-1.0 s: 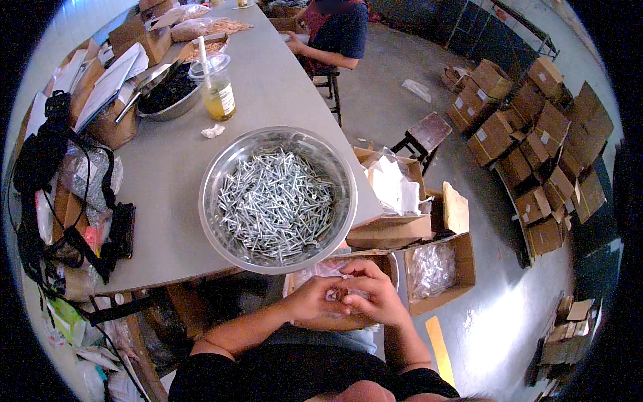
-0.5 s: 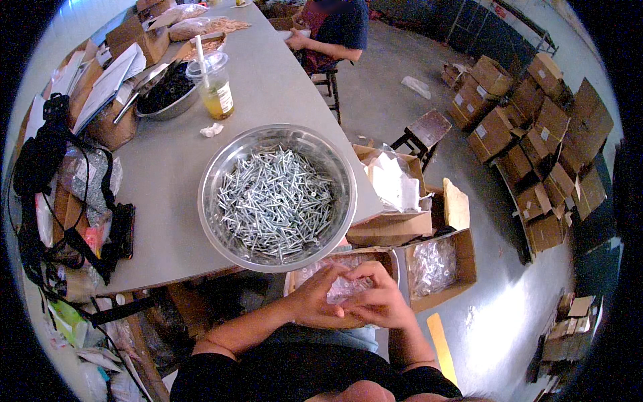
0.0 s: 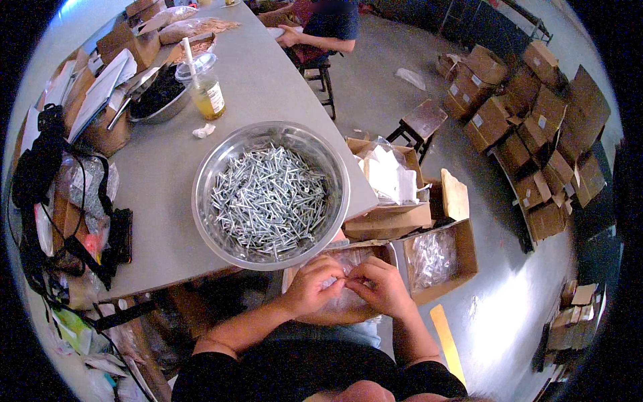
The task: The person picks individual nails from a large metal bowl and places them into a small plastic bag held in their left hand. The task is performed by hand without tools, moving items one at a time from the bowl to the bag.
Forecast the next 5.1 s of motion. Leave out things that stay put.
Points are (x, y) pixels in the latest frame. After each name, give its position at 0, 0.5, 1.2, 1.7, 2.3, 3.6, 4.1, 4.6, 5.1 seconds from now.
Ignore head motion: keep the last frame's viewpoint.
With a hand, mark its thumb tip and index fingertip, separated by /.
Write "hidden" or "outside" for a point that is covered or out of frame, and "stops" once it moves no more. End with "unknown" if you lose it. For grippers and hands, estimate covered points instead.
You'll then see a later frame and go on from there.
small clear plastic bag: (338, 285) (440, 251) hidden hidden hidden hidden hidden hidden hidden
small clear plastic bag: hidden hidden (339, 288) (350, 286) (352, 283) hidden hidden hidden (339, 299)
left hand: (342, 282)/(340, 277) (334, 290)/(334, 283) (335, 277)/(345, 271) (342, 286)/(345, 276) (342, 287)/(343, 281) (346, 280)/(341, 278) (346, 287)/(343, 285) (345, 298)/(350, 292) (354, 319)/(351, 301)
right hand: (352, 284)/(355, 278) (437, 259)/(444, 253) (312, 265)/(304, 229) (306, 270)/(299, 253) (304, 270)/(291, 253) (354, 292)/(352, 287) (374, 276)/(372, 269) (357, 291)/(356, 284) (345, 309)/(340, 296)

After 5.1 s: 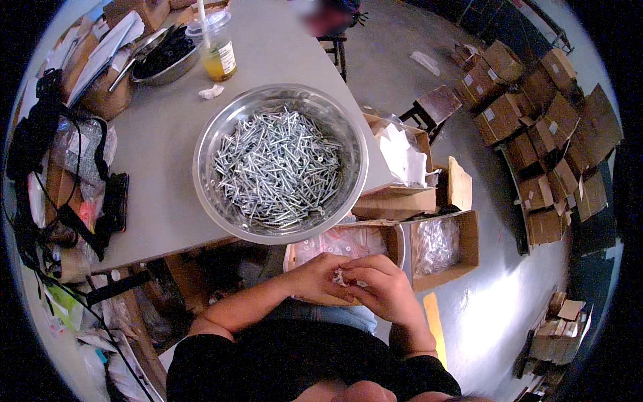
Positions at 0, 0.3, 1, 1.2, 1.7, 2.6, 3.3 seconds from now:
small clear plastic bag: (344, 278) (344, 268) (381, 259) (451, 247) hidden hidden hidden
pinch of silver nails: hidden hidden hidden hidden hidden (309, 235) (370, 253)
left hand: (357, 301)/(355, 282) (356, 290)/(352, 269) (352, 262)/(353, 253) (340, 276)/(344, 268) (341, 273)/(350, 265) (345, 269)/(354, 261) (346, 270)/(345, 266)
right hand: (350, 290)/(346, 276) (353, 283)/(354, 276) (398, 262)/(396, 258) (451, 255)/(458, 249) (384, 240)/(388, 222) (311, 243)/(307, 230) (362, 261)/(367, 250)

